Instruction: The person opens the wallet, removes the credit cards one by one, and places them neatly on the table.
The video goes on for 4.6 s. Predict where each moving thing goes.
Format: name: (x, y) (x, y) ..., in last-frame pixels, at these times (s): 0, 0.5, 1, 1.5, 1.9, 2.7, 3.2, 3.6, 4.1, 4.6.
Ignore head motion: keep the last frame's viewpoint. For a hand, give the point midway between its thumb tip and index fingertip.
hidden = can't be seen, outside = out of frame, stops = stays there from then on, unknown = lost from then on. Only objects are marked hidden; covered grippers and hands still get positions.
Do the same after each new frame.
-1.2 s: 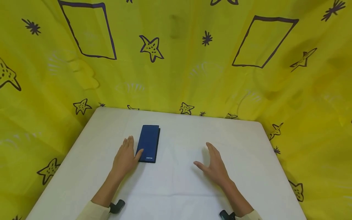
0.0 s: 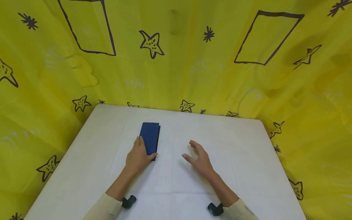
blue long wallet: (150, 141) (149, 140) (148, 142) (144, 141) (141, 140) (139, 141) (142, 141) (143, 140) (145, 140) (149, 141)
left hand: (150, 146) (146, 144) (140, 141) (131, 140) (122, 140) (124, 148) (127, 149) (131, 149) (135, 149) (139, 149)

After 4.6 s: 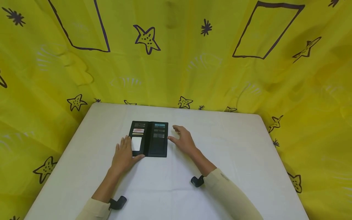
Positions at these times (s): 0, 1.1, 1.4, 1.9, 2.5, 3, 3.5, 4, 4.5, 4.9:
right hand: (173, 132) (167, 137) (166, 138) (166, 138) (166, 138) (166, 139) (167, 139) (167, 138) (168, 135) (168, 135)

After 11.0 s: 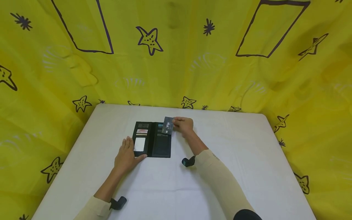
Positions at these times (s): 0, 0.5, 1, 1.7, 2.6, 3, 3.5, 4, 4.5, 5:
black VIP card: (168, 125) (175, 126) (180, 127) (181, 128) (180, 127) (180, 128) (180, 128) (181, 125) stops
right hand: (176, 120) (183, 119) (188, 121) (188, 123) (187, 123) (187, 123) (187, 123) (184, 123) (176, 131) (171, 136)

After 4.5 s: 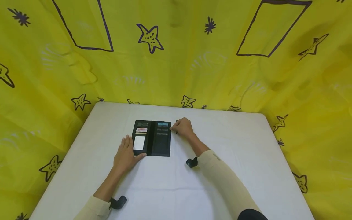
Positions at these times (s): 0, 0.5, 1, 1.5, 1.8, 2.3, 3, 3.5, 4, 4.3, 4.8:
right hand: (175, 130) (170, 135) (170, 135) (170, 136) (171, 135) (171, 133) (168, 131) (169, 130) (167, 133) (168, 133) (169, 129)

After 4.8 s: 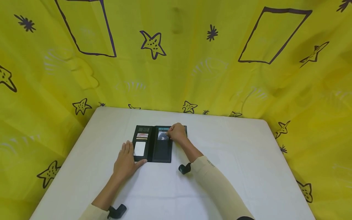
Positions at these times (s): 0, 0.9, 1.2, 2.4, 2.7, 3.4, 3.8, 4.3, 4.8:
black VIP card: (163, 136) (163, 136) (163, 136) (163, 135) (163, 134) (164, 129) (169, 127) (178, 127) (187, 127)
right hand: (170, 134) (170, 136) (170, 136) (170, 133) (170, 131) (172, 123) (176, 122) (185, 121) (195, 122)

